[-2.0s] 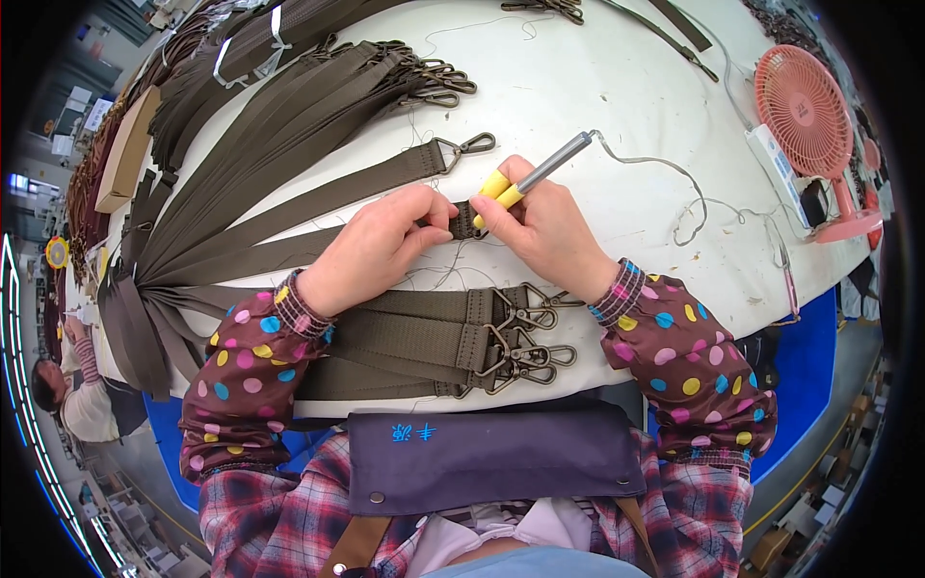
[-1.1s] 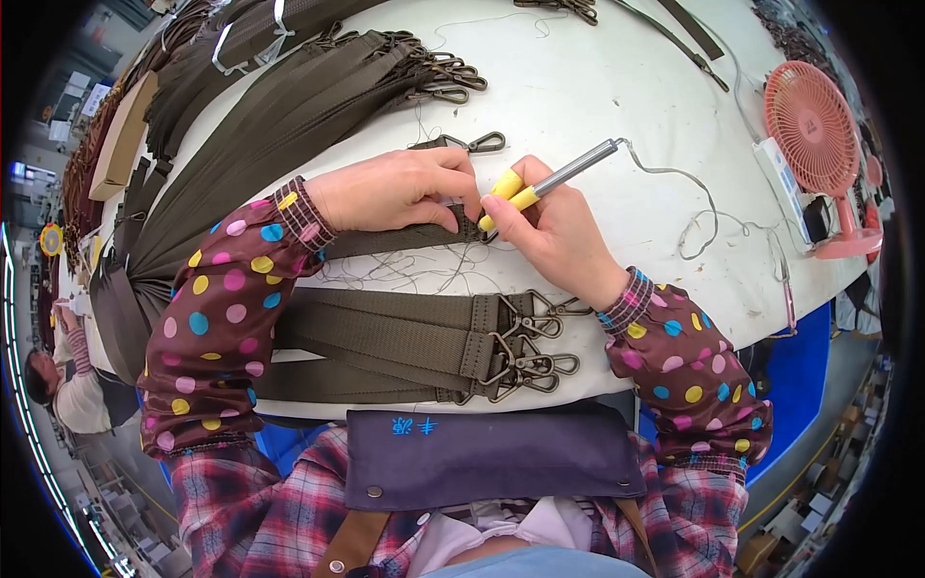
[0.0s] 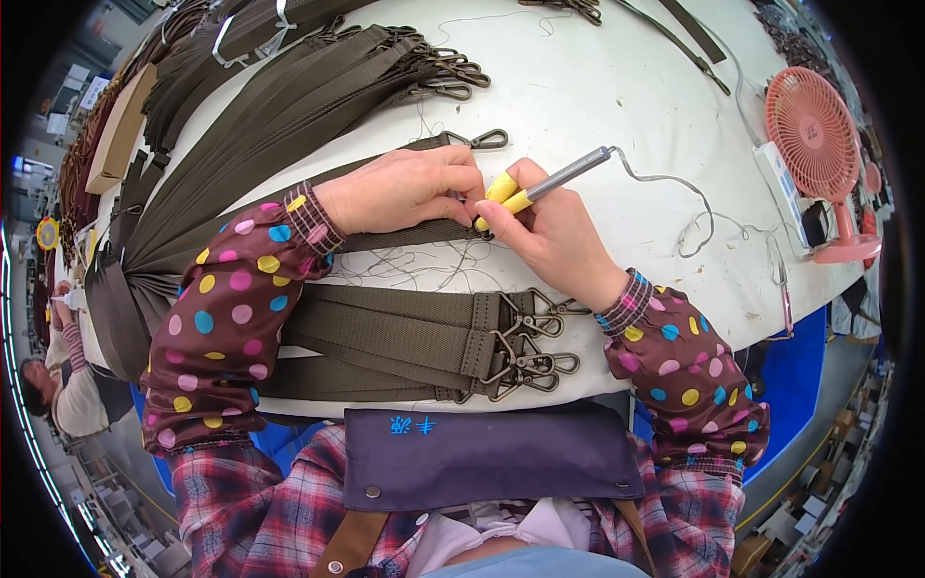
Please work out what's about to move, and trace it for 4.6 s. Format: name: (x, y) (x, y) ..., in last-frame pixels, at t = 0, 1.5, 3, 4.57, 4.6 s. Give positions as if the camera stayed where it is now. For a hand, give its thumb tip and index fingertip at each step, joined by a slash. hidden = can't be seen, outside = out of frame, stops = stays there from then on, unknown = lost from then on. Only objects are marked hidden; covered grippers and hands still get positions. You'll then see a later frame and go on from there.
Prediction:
yellow and silver corded heat pen: (546, 186) (554, 172) (590, 174) (537, 197) (537, 197)
left hand: (463, 221)/(464, 197) (458, 213)/(448, 197) (435, 236)/(417, 207) (447, 239)/(429, 233) (447, 239)/(429, 231)
right hand: (481, 208)/(510, 200) (489, 184)/(511, 184) (518, 170)/(533, 171) (476, 226)/(502, 218) (476, 226)/(502, 218)

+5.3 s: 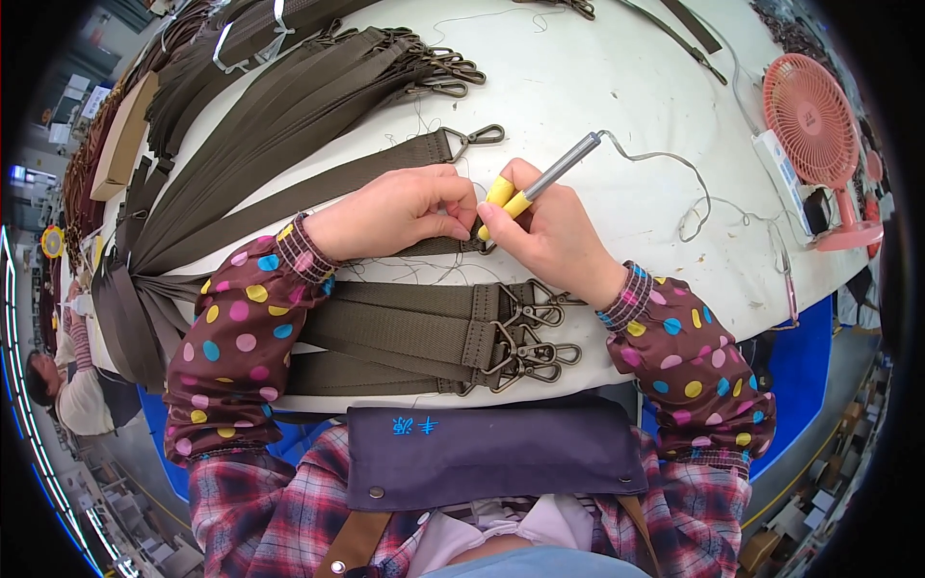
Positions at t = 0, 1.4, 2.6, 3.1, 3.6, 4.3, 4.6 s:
yellow and silver corded heat pen: (542, 184) (544, 174) hidden (572, 161) (548, 168) (546, 170) (546, 205)
left hand: (460, 236)/(460, 218) (462, 203)/(451, 203) (460, 201)/(450, 202) (480, 215)/(468, 197) (466, 196)/(448, 197) (446, 192)/(432, 185) (463, 243)/(458, 198)
right hand: (480, 212)/(505, 207) (479, 191)/(508, 184) unknown

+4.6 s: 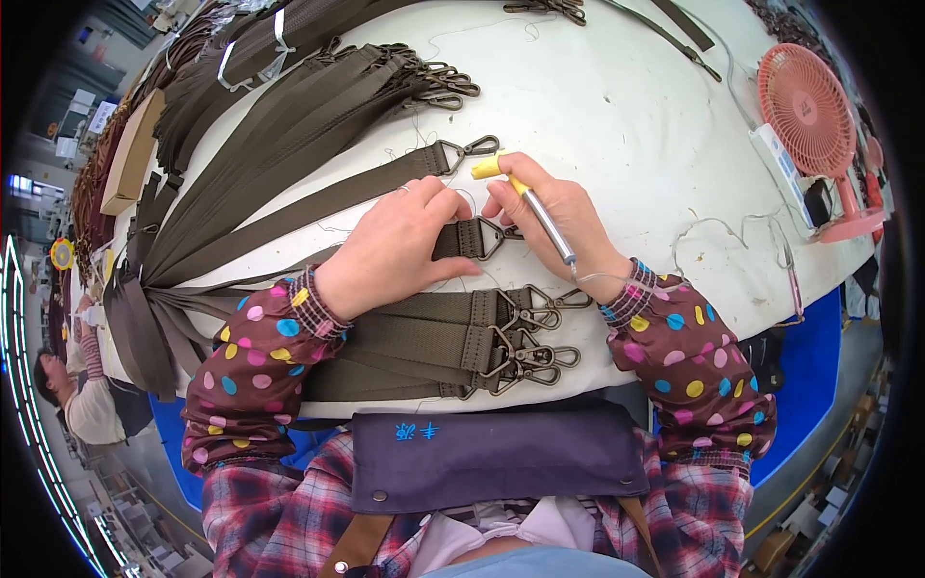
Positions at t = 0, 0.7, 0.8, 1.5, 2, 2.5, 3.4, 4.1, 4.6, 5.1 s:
yellow and silver corded heat pen: (541, 214) (551, 217) (554, 215) (523, 176) (542, 173) (528, 183) stops
olive webbing strap with metal clasp: (457, 238) (460, 332) stops
olive webbing strap with metal clasp: (418, 163) (414, 167) (416, 171) (448, 232) (440, 234) (446, 231) (448, 231) (434, 245) stops
left hand: (462, 254)/(455, 210) (403, 191)/(392, 154) (409, 200)/(394, 162) (446, 253)/(434, 238) (458, 257)/(449, 239) (436, 237)/(430, 232) (439, 235)/(429, 228) (441, 237)/(448, 218) (455, 233)/(452, 217) (453, 224)/(449, 211)
right hand: (494, 184)/(495, 174) (501, 193)/(491, 181) (505, 190)/(497, 172) (458, 199)/(484, 205) (478, 189)/(500, 198) (462, 209)/(491, 204) (462, 212)/(491, 204) (462, 213)/(494, 210) stops

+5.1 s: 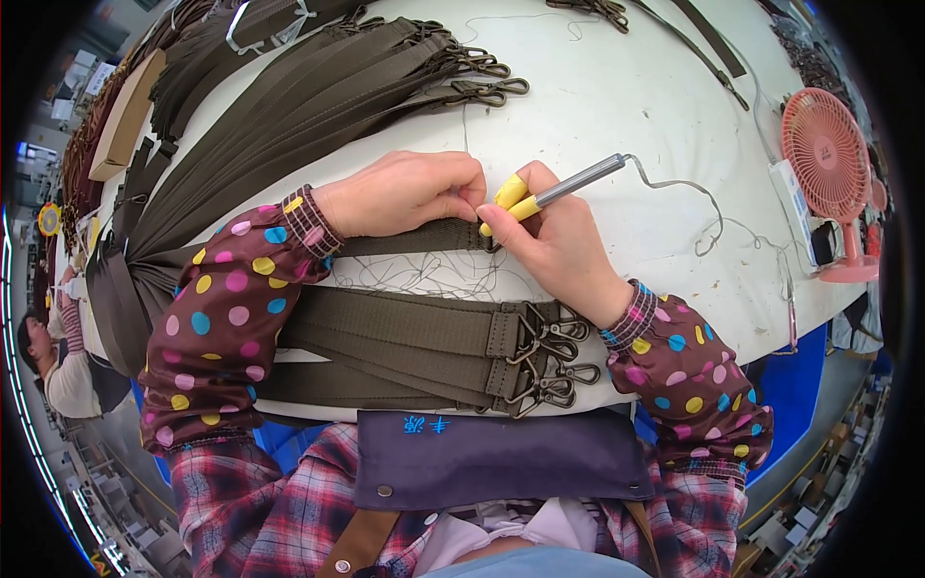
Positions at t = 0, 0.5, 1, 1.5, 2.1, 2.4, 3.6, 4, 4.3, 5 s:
yellow and silver corded heat pen: (554, 192) (561, 180) (561, 179) (566, 168) (555, 175) (551, 177) (570, 176) (557, 177) (619, 178) (608, 139)
olive webbing strap with metal clasp: (454, 234) (459, 228) (460, 228) (458, 233) (462, 230) (461, 233) (461, 208) (457, 208) (507, 191) (489, 175)
left hand: (471, 219)/(467, 205) (469, 198)/(460, 189) (470, 198)/(460, 187) (457, 214)/(458, 194) (465, 200)/(454, 191) (467, 203)/(453, 193) (456, 234)/(459, 193) (455, 233)/(428, 214) (499, 218)/(474, 196) (479, 202)/(458, 183)
right hand: (480, 213)/(517, 207) (488, 188)/(524, 188) (489, 189)/(522, 188) (495, 179)/(523, 184) (483, 188)/(518, 187) (482, 191)/(511, 189) (505, 179)/(522, 177) (498, 185)/(515, 185) (567, 170)/(578, 179) (558, 131)/(560, 142)

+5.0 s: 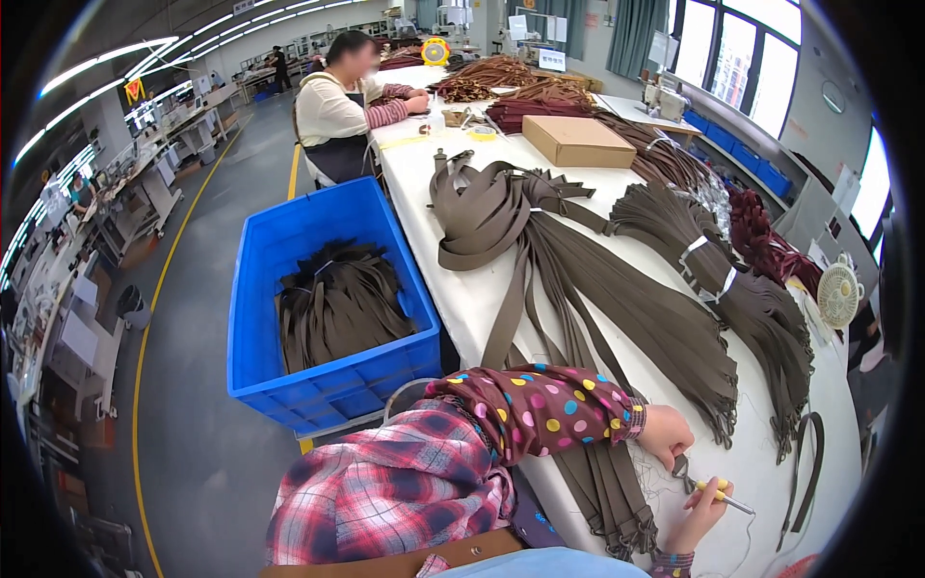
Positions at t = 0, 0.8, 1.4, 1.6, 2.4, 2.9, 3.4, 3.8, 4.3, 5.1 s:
yellow and silver corded heat pen: (726, 499) (718, 501) (706, 502) (710, 497) (701, 484) stops
olive webbing strap with metal clasp: (679, 464) (677, 466) (666, 462) stops
right hand: (717, 477)/(710, 482) (709, 482)/(702, 492) (692, 479)/(692, 487) (696, 474)/(695, 482) (683, 463)/(685, 470) stops

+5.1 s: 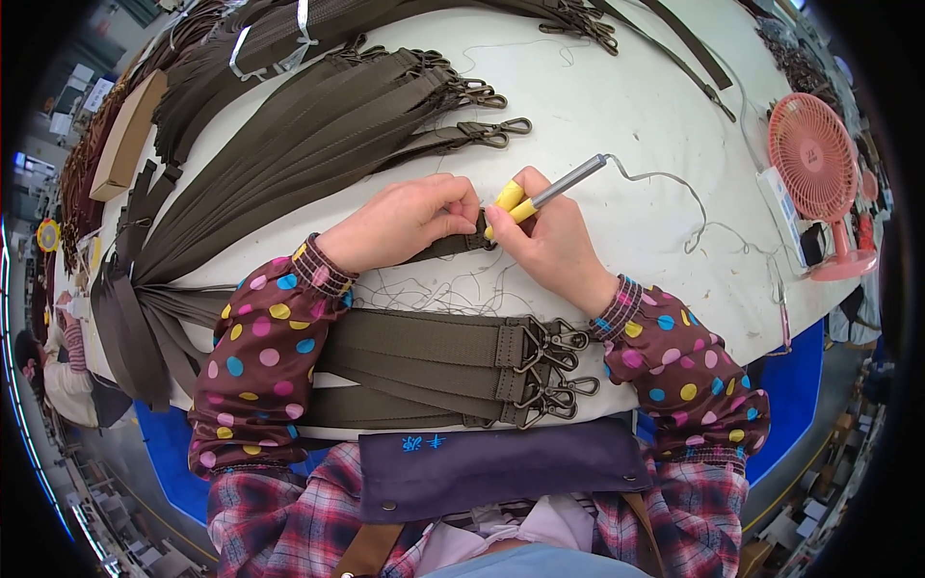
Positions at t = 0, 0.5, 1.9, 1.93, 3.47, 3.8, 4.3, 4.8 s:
yellow and silver corded heat pen: (546, 195) (541, 186) (547, 184) (547, 184) (515, 238) (525, 242) (546, 248) (548, 242)
olive webbing strap with metal clasp: (458, 243) (457, 238) (460, 234) (459, 234) (447, 240) (451, 249) (460, 311) (462, 315)
left hand: (468, 223)/(461, 217) (462, 204)/(455, 206) (472, 195)/(456, 199) (472, 194)/(456, 199) (458, 218)/(443, 208) (453, 226)/(443, 215) (465, 320)/(465, 289) (473, 311)/(471, 287)
right hand: (487, 215)/(512, 207) (482, 198)/(510, 196) (489, 194)/(514, 192) (488, 195)/(514, 193) (492, 234)/(493, 206) (501, 256)/(498, 226) (511, 252)/(513, 229) (515, 241)/(517, 221)

